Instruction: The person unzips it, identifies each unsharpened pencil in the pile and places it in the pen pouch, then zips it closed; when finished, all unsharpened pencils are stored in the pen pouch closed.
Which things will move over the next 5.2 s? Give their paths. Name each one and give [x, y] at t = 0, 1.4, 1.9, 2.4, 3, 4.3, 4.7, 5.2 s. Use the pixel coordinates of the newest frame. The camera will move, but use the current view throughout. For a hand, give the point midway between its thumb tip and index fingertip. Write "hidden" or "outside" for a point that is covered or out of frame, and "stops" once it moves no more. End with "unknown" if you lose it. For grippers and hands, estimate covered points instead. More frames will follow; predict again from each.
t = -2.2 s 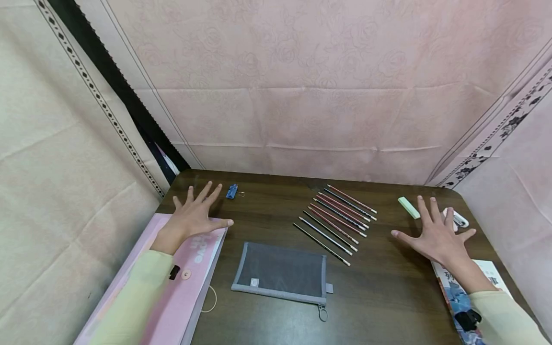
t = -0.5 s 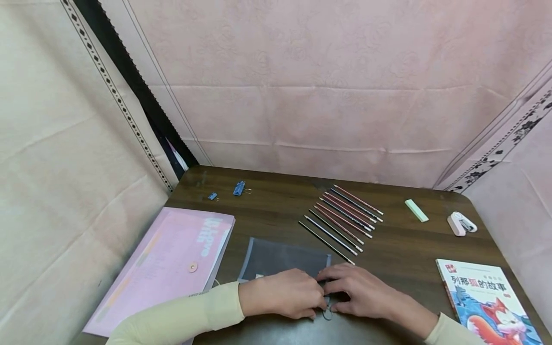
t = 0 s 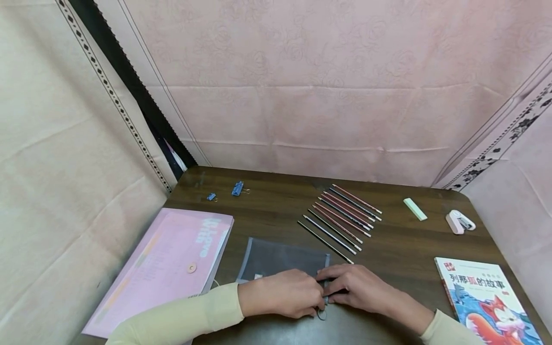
gray mesh zipper pen pouch: [283, 265] [301, 252] [308, 239] [301, 245] [283, 287] [314, 294] [284, 286] [275, 264]
left hand: [316, 316] [281, 264] [244, 240] [241, 258] [286, 278] [303, 282] [293, 268] [281, 248]
right hand: [323, 300] [341, 260] [362, 245] [355, 246] [328, 252] [303, 239] [315, 221] [350, 195]

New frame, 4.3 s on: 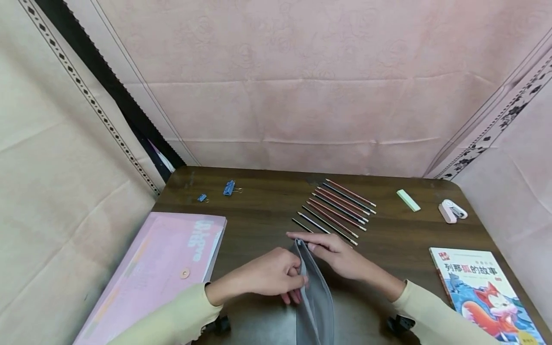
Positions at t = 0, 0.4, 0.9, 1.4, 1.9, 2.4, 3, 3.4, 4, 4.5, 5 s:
gray mesh zipper pen pouch: [314, 297] [282, 290] [272, 266] [266, 249] [268, 245] [268, 244] [270, 241] stops
dark blue unsharpened pencil: [348, 198] [348, 198] [348, 198] [346, 197] [346, 197] [341, 183] [299, 199] [283, 216] [280, 231] hidden hidden
left hand: [302, 283] [290, 268] [277, 248] [270, 231] [272, 227] [271, 225] [271, 221] stops
right hand: [300, 239] [311, 219] [345, 190] [345, 194] [345, 196] [340, 186] [296, 194] [279, 214] [276, 223] [293, 212] [329, 193]

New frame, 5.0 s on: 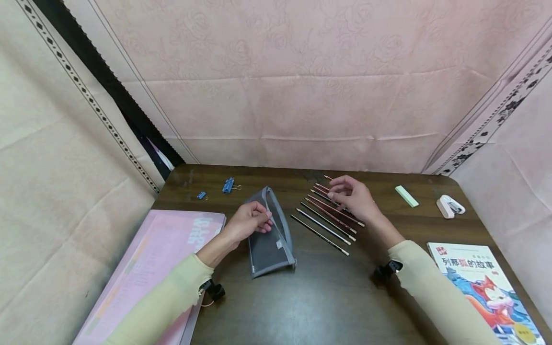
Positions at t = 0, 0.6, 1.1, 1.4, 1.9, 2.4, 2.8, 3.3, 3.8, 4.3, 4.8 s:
red unsharpened pencil: [336, 201] [336, 201] [337, 204] [338, 203] [337, 203] [330, 191] [317, 192] [296, 203] [283, 217] [282, 221] [267, 244]
right hand: [327, 190] [336, 196] [335, 199] [335, 200] [335, 200] [329, 192] [313, 191] [294, 201] [281, 219] [280, 222] [287, 215]

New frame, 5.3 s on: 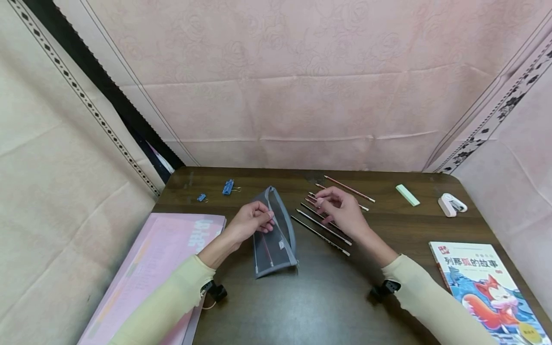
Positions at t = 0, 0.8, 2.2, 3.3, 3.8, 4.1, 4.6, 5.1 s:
red unsharpened pencil: [335, 210] [335, 210] [333, 209] [321, 199] [301, 208] [292, 212] [287, 215] [286, 214]
right hand: [315, 200] [329, 202] [329, 209] [317, 196] [298, 198] [289, 205] [286, 213] [283, 214]

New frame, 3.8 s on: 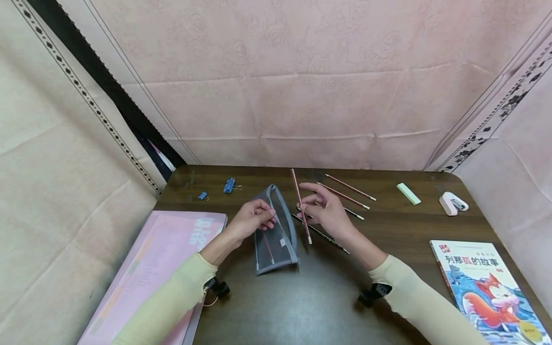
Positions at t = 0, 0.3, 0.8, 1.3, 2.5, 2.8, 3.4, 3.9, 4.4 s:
red unsharpened pencil: [302, 206] [293, 210] [288, 213] [287, 212] [272, 247] hidden hidden hidden hidden
right hand: [299, 196] [290, 203] [287, 212] [284, 212] [286, 216] [304, 205] [324, 211] [324, 217] [323, 217]

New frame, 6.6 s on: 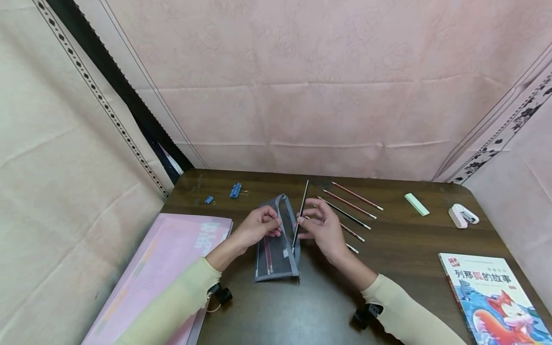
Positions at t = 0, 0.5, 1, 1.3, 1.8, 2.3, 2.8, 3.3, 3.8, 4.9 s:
dark green unsharpened pencil: [300, 217] [292, 222] [288, 227] [288, 228] [288, 229] hidden hidden hidden hidden hidden
dark green unsharpened pencil: [327, 242] [327, 242] [327, 242] [327, 242] [327, 242] [327, 242] [327, 242] [327, 242] [326, 241] [325, 227]
right hand: [300, 211] [290, 221] [287, 226] [286, 226] [286, 226] [291, 221] [319, 214] [321, 233] [317, 238] [318, 223]

